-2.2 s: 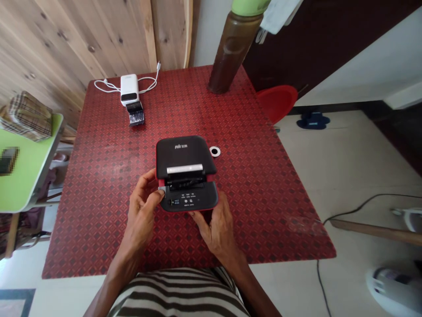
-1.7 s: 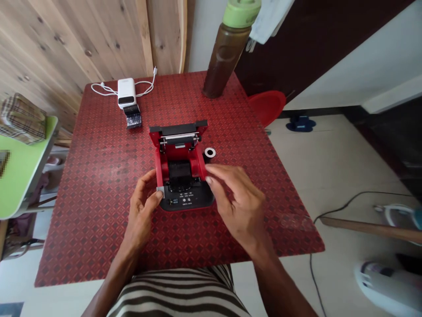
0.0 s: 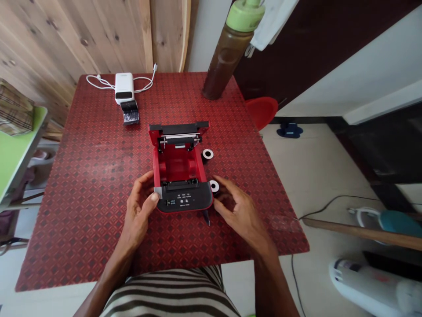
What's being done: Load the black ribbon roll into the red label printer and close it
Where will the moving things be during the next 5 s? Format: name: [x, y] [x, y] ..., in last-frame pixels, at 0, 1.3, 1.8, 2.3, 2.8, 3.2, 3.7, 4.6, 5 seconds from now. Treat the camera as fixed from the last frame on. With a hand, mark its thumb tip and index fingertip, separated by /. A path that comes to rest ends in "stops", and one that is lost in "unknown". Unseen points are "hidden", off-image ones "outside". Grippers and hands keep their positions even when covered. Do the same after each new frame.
black ribbon roll with white core: [207, 156] [178, 171] [176, 168] [175, 166] [174, 167] [174, 167] [178, 170] hidden hidden
left hand: [156, 191]/[156, 172] [158, 191]/[156, 173] [158, 190]/[156, 173] [158, 191]/[156, 174] [157, 191]/[156, 174] [158, 190]/[157, 174] [146, 140]/[149, 135] [164, 174]/[160, 158] [165, 175]/[160, 158]
right hand: [216, 198]/[210, 179] [189, 173]/[179, 174] [179, 162]/[173, 166] [179, 181]/[174, 188] [188, 176]/[182, 191] [188, 171]/[181, 187] [196, 185]/[185, 196] [192, 192]/[180, 185] [187, 191]/[182, 177]

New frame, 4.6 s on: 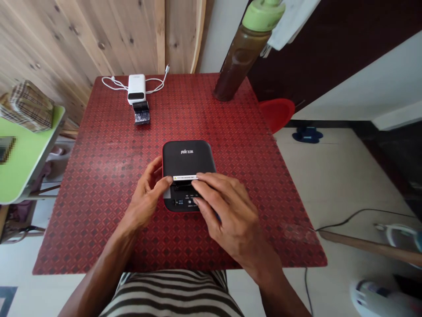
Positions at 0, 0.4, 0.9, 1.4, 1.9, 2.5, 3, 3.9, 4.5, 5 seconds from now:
black ribbon roll with white core: hidden hidden hidden hidden hidden hidden hidden [221, 189] [221, 189] [209, 172]
black ribbon roll with white core: hidden hidden hidden hidden [187, 169] [181, 167] [183, 167] [221, 154] stops
left hand: [173, 173]/[170, 157] [174, 174]/[169, 157] [168, 188]/[165, 168] [168, 186]/[166, 167] [168, 187]/[165, 166] [167, 188]/[166, 169] [167, 188]/[165, 169] [162, 189]/[162, 169] [164, 187]/[164, 169] [166, 188]/[165, 170]
right hand: [201, 193]/[189, 184] [195, 191]/[191, 177] [211, 206]/[221, 185] [208, 207]/[223, 186] [211, 206]/[222, 185] [182, 164]/[176, 168] [185, 168]/[180, 170] [211, 158]/[220, 153] [221, 197]/[218, 185] [211, 179]/[201, 170]

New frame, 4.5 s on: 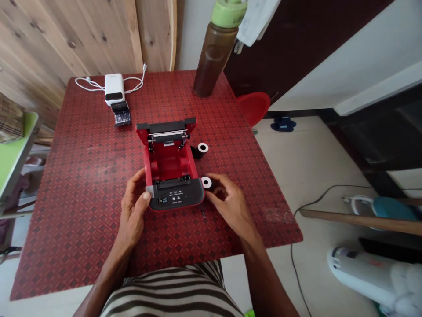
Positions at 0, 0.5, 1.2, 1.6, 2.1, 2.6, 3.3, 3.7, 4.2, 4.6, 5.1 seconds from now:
black ribbon roll with white core: [206, 184] [189, 169] [168, 168] [166, 165] [167, 168] hidden hidden hidden hidden [168, 171] [168, 171]
left hand: [148, 188]/[147, 170] [150, 189]/[149, 171] [151, 189]/[149, 169] [150, 189]/[148, 169] [127, 146]/[132, 137] [148, 167]/[142, 146] [153, 177]/[148, 156] [146, 187]/[146, 170] [152, 186]/[152, 172] [153, 185]/[152, 172] [151, 189]/[150, 174]
right hand: [206, 191]/[203, 180] [192, 175]/[181, 168] [169, 163]/[164, 169] [170, 176]/[168, 185] [173, 177]/[170, 190] [181, 187]/[174, 194] [181, 186]/[172, 188] [194, 199]/[205, 175] [184, 206]/[193, 184] [183, 205]/[193, 183] [194, 176]/[183, 167]

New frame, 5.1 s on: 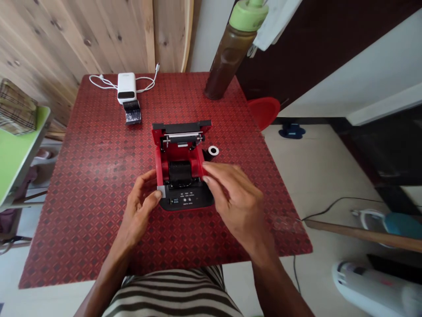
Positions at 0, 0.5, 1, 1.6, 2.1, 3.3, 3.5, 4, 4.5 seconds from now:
black ribbon roll with white core: [180, 170] [174, 166] [248, 178] [215, 185] stops
black ribbon roll with white core: [212, 152] [212, 152] [212, 152] [212, 152] [213, 152] [176, 168] [176, 167] [176, 165] [180, 168]
left hand: [161, 188]/[159, 173] [159, 190]/[159, 175] [160, 189]/[159, 174] [159, 187]/[160, 173] [159, 187]/[160, 173] [160, 189]/[161, 176] [160, 189]/[161, 175] [160, 189]/[161, 176] [139, 128]/[147, 126]
right hand: [206, 178]/[195, 169] [176, 165]/[170, 168] [235, 181]/[237, 169] [216, 194]/[212, 175] [206, 157]/[207, 152] [182, 162]/[174, 164] [181, 164]/[174, 164] [180, 180]/[176, 186] [187, 182]/[183, 193]

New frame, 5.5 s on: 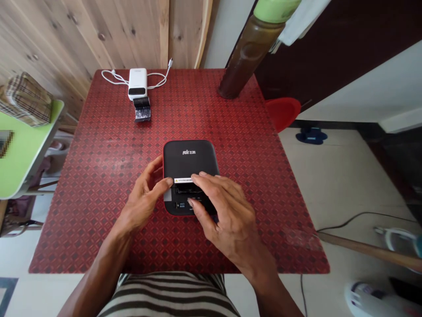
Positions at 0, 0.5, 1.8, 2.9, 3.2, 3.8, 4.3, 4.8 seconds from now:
black ribbon roll with white core: hidden hidden hidden [181, 168] [183, 168] [251, 145] [222, 162] [221, 160]
right hand: [195, 194]/[190, 179] [219, 199]/[223, 180] [217, 209]/[226, 188] [187, 161]/[178, 161] [189, 169]/[183, 169] [242, 145]/[251, 144] [214, 167]/[216, 160] [221, 197]/[219, 185]

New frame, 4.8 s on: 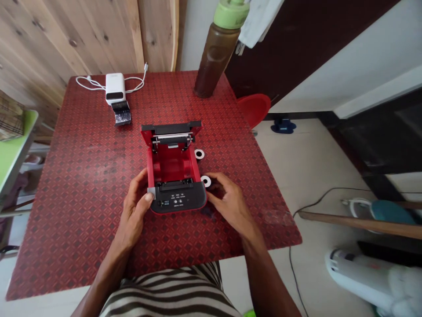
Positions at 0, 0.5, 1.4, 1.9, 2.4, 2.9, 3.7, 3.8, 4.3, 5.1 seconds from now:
black ribbon roll with white core: [205, 183] [216, 182] [170, 169] [169, 167] [170, 170] [169, 170] hidden hidden hidden hidden
left hand: [148, 191]/[149, 170] [152, 190]/[150, 170] [153, 191]/[151, 170] [154, 191]/[152, 170] [133, 159]/[135, 147] [136, 112]/[156, 125] [160, 174]/[154, 154] [160, 174]/[153, 154] [153, 184]/[151, 163] [157, 190]/[151, 168]
right hand: [204, 190]/[202, 179] [210, 189]/[205, 174] [176, 167]/[168, 170] [175, 166]/[164, 169] [173, 181]/[166, 189] [172, 178]/[169, 189] [182, 189]/[176, 188] [182, 189]/[176, 184] [197, 199]/[200, 179] [186, 208]/[199, 185]

